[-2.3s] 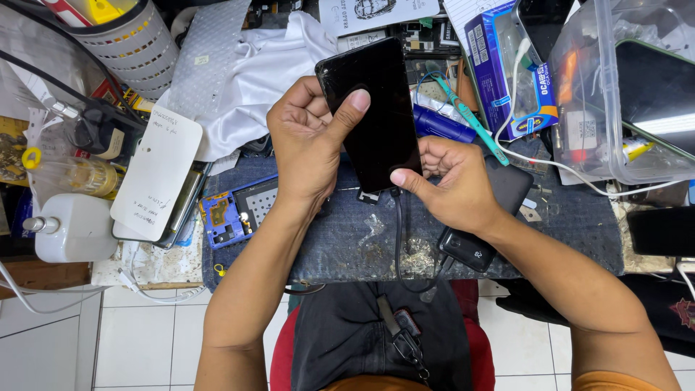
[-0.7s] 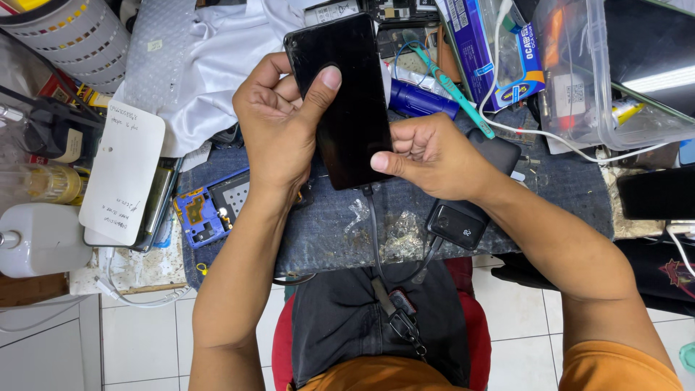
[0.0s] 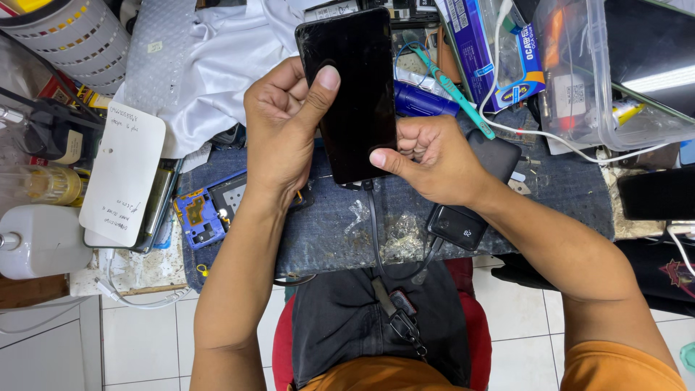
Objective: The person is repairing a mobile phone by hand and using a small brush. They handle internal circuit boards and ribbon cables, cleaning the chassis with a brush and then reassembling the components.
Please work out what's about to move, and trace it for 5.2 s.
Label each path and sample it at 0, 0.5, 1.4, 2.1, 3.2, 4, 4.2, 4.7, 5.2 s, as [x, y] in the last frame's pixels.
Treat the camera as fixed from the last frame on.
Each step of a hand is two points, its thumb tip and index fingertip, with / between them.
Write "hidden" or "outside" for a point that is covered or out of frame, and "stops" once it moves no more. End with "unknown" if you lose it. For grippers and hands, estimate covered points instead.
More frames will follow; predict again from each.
black smartphone with exposed back: [351, 95] [355, 99] [339, 105] [364, 90] [349, 93] [277, 126] [274, 131] [284, 133] [289, 128]
short black charging cable: [378, 262] [374, 259] [369, 267] [376, 264] [373, 261] [375, 274] stops
left hand: [335, 74]/[339, 63] [344, 85]/[343, 76] [324, 78]/[330, 68] [360, 114]/[345, 59] [326, 80]/[337, 62] [267, 81]/[300, 96] [266, 88]/[299, 96] [270, 95]/[310, 106] [284, 114]/[340, 123]
right hand: [376, 157]/[360, 143] [372, 159]/[366, 151] [364, 177]/[356, 158] [378, 158]/[372, 145] [372, 164]/[384, 154] [361, 198]/[347, 184] [355, 208]/[334, 202] [355, 211]/[344, 202] [357, 202]/[357, 199]

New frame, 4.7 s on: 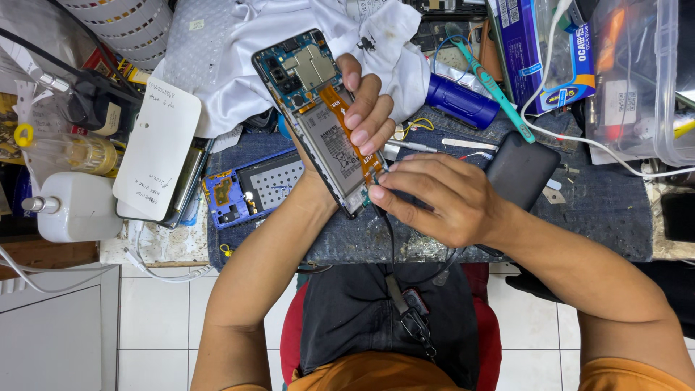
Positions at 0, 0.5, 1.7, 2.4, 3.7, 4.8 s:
black smartphone with exposed back: [321, 119] [327, 115] [305, 113] [346, 113] [374, 84] [391, 87]
short black charging cable: [394, 268] [395, 268] [400, 267] [402, 265] [415, 260] [410, 261]
left hand: [312, 79]/[350, 93] [325, 100]/[379, 113] [305, 106]/[351, 106] [319, 92]/[367, 102] [353, 93]/[375, 57] [341, 87]/[380, 76]
right hand: [385, 204]/[375, 193] [388, 195]/[388, 192] [370, 235]/[368, 175] [377, 204]/[397, 169] [403, 169]/[402, 147] [399, 166]/[401, 156]

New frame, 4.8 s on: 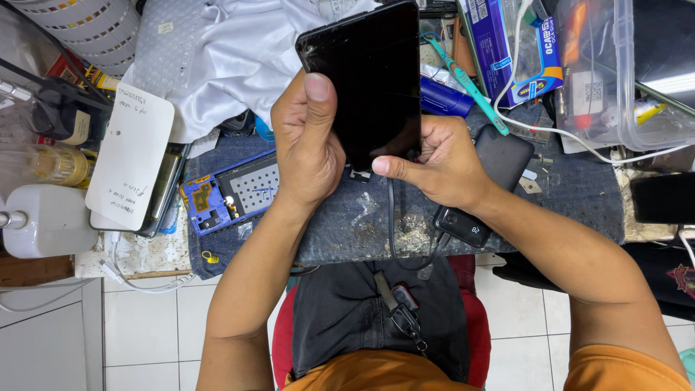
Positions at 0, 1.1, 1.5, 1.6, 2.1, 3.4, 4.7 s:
black smartphone with exposed back: [367, 85] [274, 141] [279, 142] [280, 142] [306, 135] [361, 104] [360, 106]
short black charging cable: [395, 258] [392, 264] [393, 265] [393, 265] [377, 275] [386, 278] [386, 278]
left hand: [315, 87]/[355, 74] [256, 85]/[276, 116] [257, 88]/[276, 119] [261, 91]/[277, 118] [291, 76]/[333, 59] [365, 104]/[369, 62] [364, 104]/[368, 64]
right hand: [380, 165]/[381, 154] [367, 198]/[377, 187] [370, 195]/[384, 194] [370, 196]/[384, 195] [384, 158]/[380, 119] [383, 171]/[374, 136] [387, 169]/[383, 154]

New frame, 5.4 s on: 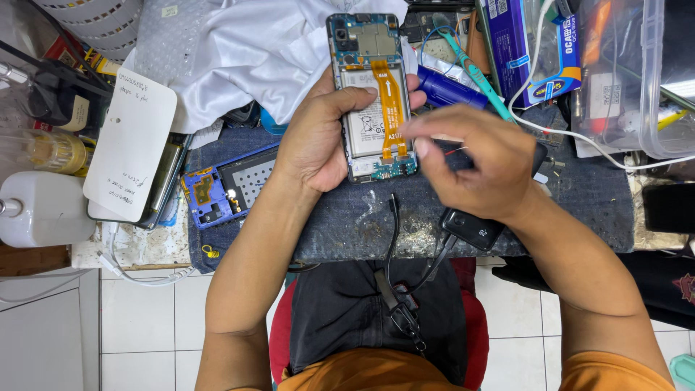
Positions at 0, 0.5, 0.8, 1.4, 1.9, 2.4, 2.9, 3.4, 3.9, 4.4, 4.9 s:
black smartphone with exposed back: [372, 97] [370, 85] [374, 85] [398, 102] [422, 110] [418, 115] [432, 121] [429, 123] [424, 120] [421, 119] [432, 127]
left hand: [371, 92]/[381, 46] [384, 83]/[376, 37] [389, 88]/[382, 42] [415, 109]/[404, 59] [424, 105]/[427, 82] [420, 110]/[427, 80] [431, 122]/[431, 100] [430, 123]/[423, 108] [432, 124]/[432, 88] [424, 121]/[420, 91] [434, 128]/[438, 92]
right hand: [413, 146]/[421, 116] [407, 162]/[417, 69] [405, 158]/[424, 68] [432, 121]/[485, 41] [447, 106]/[485, 57] [452, 120]/[490, 54] [448, 119]/[469, 76] [450, 124]/[467, 83] [459, 104]/[497, 52] [441, 118]/[484, 68] [453, 116]/[506, 27]

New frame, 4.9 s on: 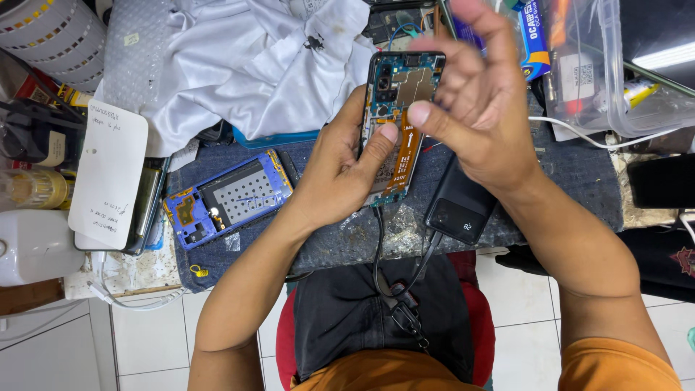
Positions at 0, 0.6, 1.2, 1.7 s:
black smartphone with exposed back: [397, 126] [407, 131] [403, 132] [299, 93]
left hand: [399, 126]/[401, 89] [398, 129]/[403, 96] [391, 123]/[395, 79] [282, 62]/[282, 45]
right hand: [416, 114]/[457, 17] [409, 116]/[422, 59] [411, 107]/[421, 57] [414, 91]/[417, 59]

